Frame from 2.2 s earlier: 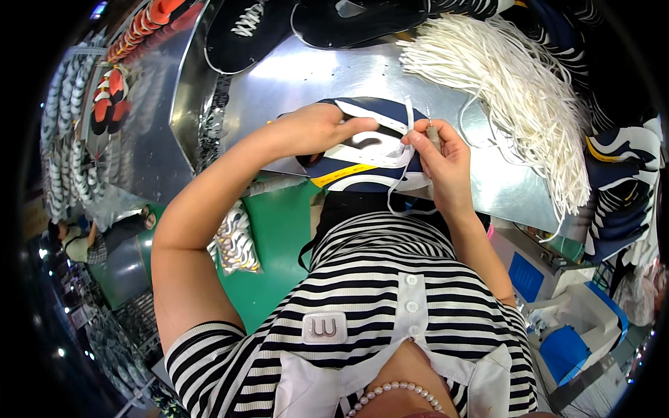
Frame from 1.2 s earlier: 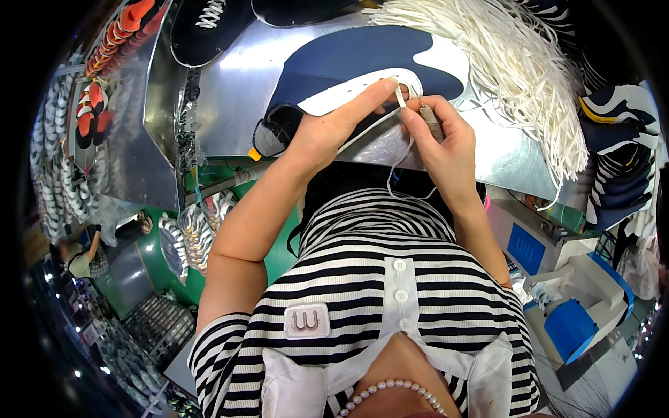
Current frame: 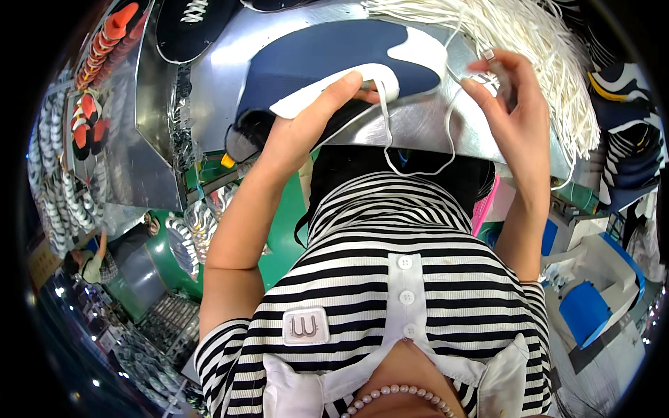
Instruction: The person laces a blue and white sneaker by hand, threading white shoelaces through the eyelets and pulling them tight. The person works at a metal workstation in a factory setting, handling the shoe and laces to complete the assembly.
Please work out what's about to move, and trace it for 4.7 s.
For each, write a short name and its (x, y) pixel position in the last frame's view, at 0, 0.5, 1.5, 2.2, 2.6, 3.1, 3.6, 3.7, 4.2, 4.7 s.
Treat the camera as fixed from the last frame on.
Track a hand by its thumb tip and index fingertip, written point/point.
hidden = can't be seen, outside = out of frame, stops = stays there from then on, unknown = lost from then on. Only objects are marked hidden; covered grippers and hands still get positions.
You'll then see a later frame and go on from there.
navy and white sneaker upper: (340, 71) (338, 71) (353, 73) (370, 76) (369, 77) (359, 75) (349, 78) (353, 73) (368, 72) (364, 74)
white shoelace: (402, 169) (397, 169) (413, 104) (412, 74) (412, 70) (420, 144) (393, 138) (393, 136) (391, 132) (384, 109)
small lacing hook tool: (500, 75) (460, 83) (443, 73) (432, 106) (416, 96) (495, 71) (468, 78) (469, 73) (472, 81) (457, 88)
left hand: (366, 78)/(377, 80) (358, 108)/(352, 88) (370, 95)/(365, 77) (399, 78)/(379, 77) (395, 97)/(393, 77) (376, 120)/(387, 105) (391, 105)/(385, 109) (380, 94)/(376, 95) (324, 61)/(328, 51) (320, 96)/(320, 86)
right hand: (453, 77)/(470, 58) (426, 73)/(429, 71) (414, 73)/(423, 90) (425, 105)/(427, 102) (409, 95)/(418, 94) (470, 79)/(473, 66) (429, 75)/(444, 59) (434, 72)/(447, 62) (438, 74)/(450, 69) (432, 80)/(451, 69)

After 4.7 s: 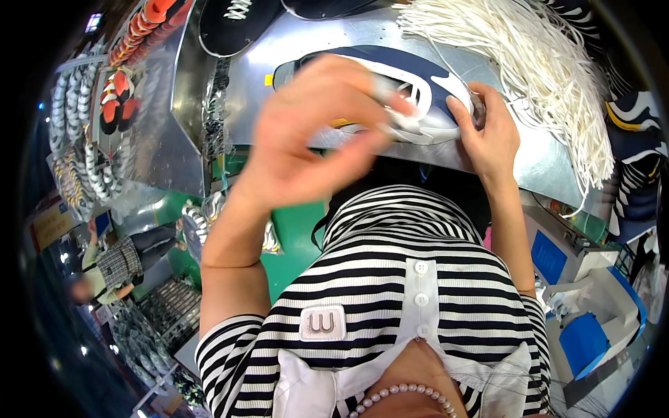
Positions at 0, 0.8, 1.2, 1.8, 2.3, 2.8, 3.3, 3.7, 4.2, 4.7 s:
navy and white sneaker upper: (392, 89) (371, 110) (370, 100) (376, 96) (380, 98) (381, 105) (390, 102) (383, 96) (371, 98) (367, 98)
white shoelace: (408, 123) (407, 116) (415, 130) (427, 149) (429, 127) (368, 80) (422, 112) (416, 104) (395, 119) (404, 135)
small lacing hook tool: (478, 110) (433, 96) (435, 106) (432, 90) (430, 77) (439, 65) (425, 135) (416, 125) (414, 104) (416, 113)
left hand: (350, 105)/(352, 97) (389, 77)/(389, 106) (399, 101)/(396, 95) (407, 111)/(408, 119) (411, 110)/(406, 94) (239, 113)/(239, 68) (396, 128)/(379, 110) (400, 133)/(390, 120) (396, 139)/(389, 121) (400, 147)/(392, 132)
right hand: (454, 100)/(474, 91) (409, 94)/(418, 77) (416, 110)/(426, 90) (419, 106)/(422, 107) (433, 85)/(433, 76) (433, 72)/(441, 62) (428, 142)/(431, 127) (410, 129)/(418, 120) (403, 114)/(399, 104) (405, 119)/(400, 105)

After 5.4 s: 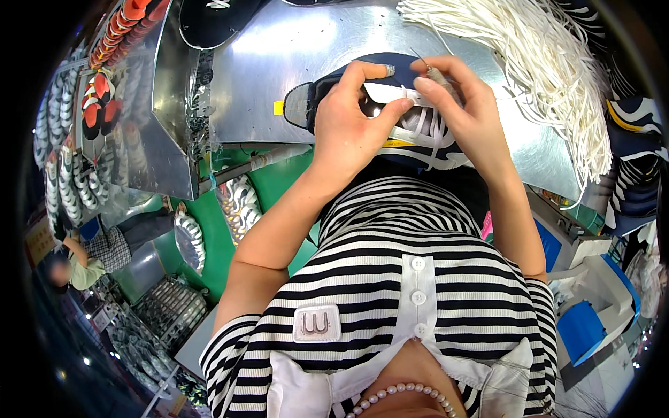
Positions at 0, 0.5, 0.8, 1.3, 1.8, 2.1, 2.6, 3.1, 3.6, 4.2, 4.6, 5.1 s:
navy and white sneaker upper: (387, 110) (391, 109) (390, 96) (397, 95) (409, 77) (410, 56) (409, 76) (404, 80) (408, 77) (406, 82) (397, 86) (414, 94)
white shoelace: (423, 123) (423, 123) (410, 117) (435, 101) (454, 92) (454, 92) (451, 126) (454, 77) (447, 80) (447, 80) (429, 129) (456, 110)
small lacing hook tool: (438, 78) (425, 111) (449, 101) (483, 88) (443, 159) (494, 137) (467, 150) (484, 84) (468, 130) (451, 124) (443, 103) (443, 91)
left hand: (402, 104)/(380, 76) (401, 109)/(382, 78) (393, 102)/(381, 64) (388, 88)/(376, 58) (415, 104)/(414, 83) (419, 95)/(419, 81) (414, 95)/(424, 77) (427, 113)/(413, 90) (435, 108)/(416, 94) (420, 118)/(419, 108) (412, 126)/(419, 120) (416, 130)/(419, 123)
right hand: (420, 85)/(423, 75) (426, 115)/(435, 110) (421, 95)/(428, 91) (464, 84)/(472, 77) (437, 169)/(447, 169) (465, 133)/(464, 125) (439, 150)/(439, 141) (462, 72)/(467, 64) (461, 124)/(463, 120) (455, 130)/(464, 121) (447, 116)/(445, 100) (590, 60)/(587, 46)

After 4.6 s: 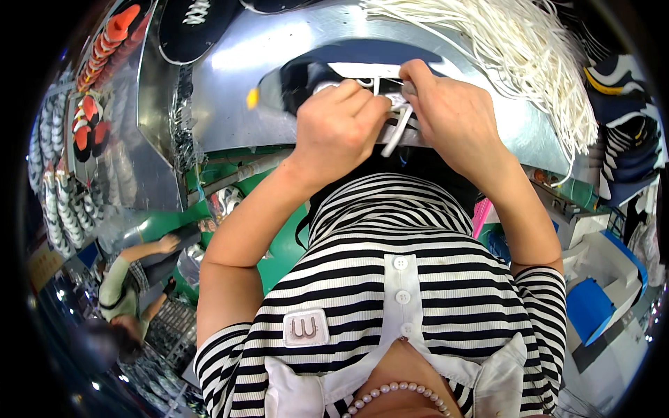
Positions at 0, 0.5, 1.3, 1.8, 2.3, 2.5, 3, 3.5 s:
navy and white sneaker upper: (361, 78) (379, 83) (353, 93) (358, 92) (357, 89) (361, 84) (365, 81) (373, 74)
white shoelace: (399, 117) (425, 95) (391, 96) (388, 100) (393, 96) (393, 89) (392, 76) (393, 80)
small lacing hook tool: (409, 89) (407, 78) (404, 61) (408, 91) (444, 70) (429, 70) (405, 86) (440, 126)
left hand: (381, 116)/(386, 109) (386, 119)/(387, 111) (376, 82)/(347, 62) (370, 88)/(349, 66) (370, 86)/(353, 59) (374, 78)/(354, 49) (380, 79)/(370, 56) (372, 80)/(346, 49)
right hand: (414, 101)/(410, 86) (551, 23)/(547, 10) (382, 66)/(380, 59) (400, 87)/(408, 84) (418, 73)/(420, 65) (414, 66)/(414, 57) (397, 96)/(385, 79) (412, 123)/(405, 105)

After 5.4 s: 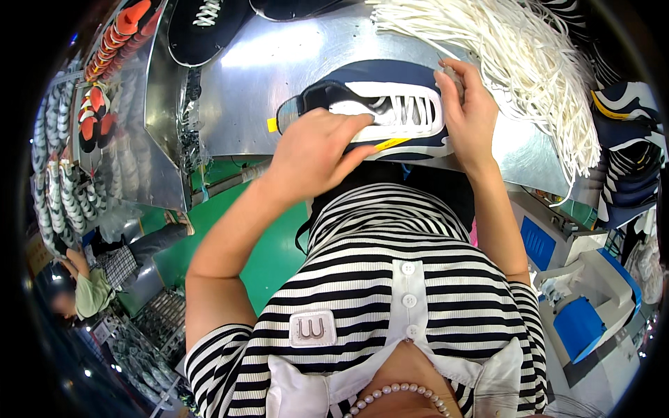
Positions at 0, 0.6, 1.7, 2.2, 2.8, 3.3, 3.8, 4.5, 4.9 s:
navy and white sneaker upper: (371, 113) (200, 57) (204, 25) stops
small lacing hook tool: (453, 79) (427, 53) (487, 134) (435, 87) (437, 96) (436, 103) (436, 91) (464, 56) (414, 105)
navy and white sneaker upper: hidden hidden (313, 46) (362, 79) (366, 63) (364, 71) (370, 109) (346, 72) (348, 54)
white shoelace: hidden hidden (401, 174) (417, 121) (416, 112) (410, 124) (399, 117) (385, 111) (393, 81)
left hand: (370, 152)/(366, 124) (184, 69)/(198, 42) (335, 77)/(339, 48) (351, 77)/(329, 73) (395, 67)/(407, 81) (398, 82)/(402, 73) (404, 114)/(408, 110) (368, 117)/(361, 95) (372, 100)/(374, 85)
right hand: (437, 77)/(446, 66) (408, 51)/(414, 43) (469, 135)/(466, 130) (421, 84)/(414, 86) (415, 90)/(410, 92) (425, 102)/(423, 94) (419, 91)/(426, 90) (446, 54)/(453, 44) (386, 104)/(387, 111)

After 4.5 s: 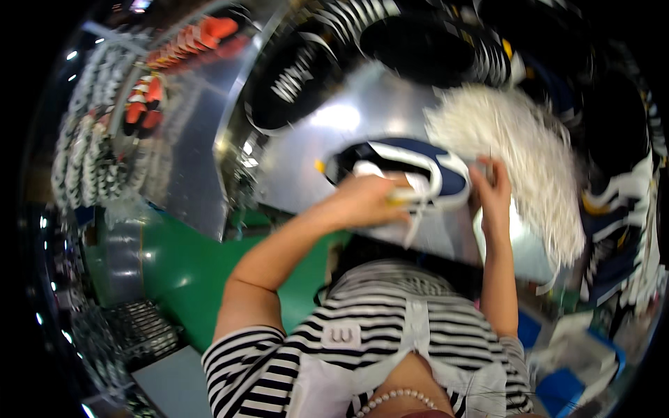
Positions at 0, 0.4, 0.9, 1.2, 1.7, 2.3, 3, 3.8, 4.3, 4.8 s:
small lacing hook tool: (485, 172) (443, 210) (470, 257) (478, 185) (464, 206) (450, 212) (482, 208) (515, 204) (490, 189) (489, 200)
navy and white sneaker upper: (397, 172) (408, 163) (417, 189) (417, 189) (422, 189) (421, 190) (418, 199) (409, 165) (410, 183) (411, 194)
white shoelace: (418, 209) (430, 187) (450, 237) (450, 199) (450, 181) (450, 181) (444, 183) (437, 234) (426, 225) (428, 233)
left hand: (407, 213)/(404, 194) (416, 203)/(421, 192) (424, 205)/(422, 191) (432, 206)/(426, 190) (446, 195)/(429, 192) (436, 206)/(431, 193) (429, 216)/(438, 205) (417, 194)/(430, 189) (436, 194)/(431, 196) (423, 192)/(425, 189)
right hand: (472, 170)/(478, 161) (424, 207)/(423, 211) (454, 258)/(455, 252) (458, 182)/(458, 175) (465, 204)/(465, 205) (450, 212)/(455, 213) (438, 219)/(446, 213) (520, 194)/(513, 202) (462, 186)/(482, 189) (467, 195)/(480, 202)

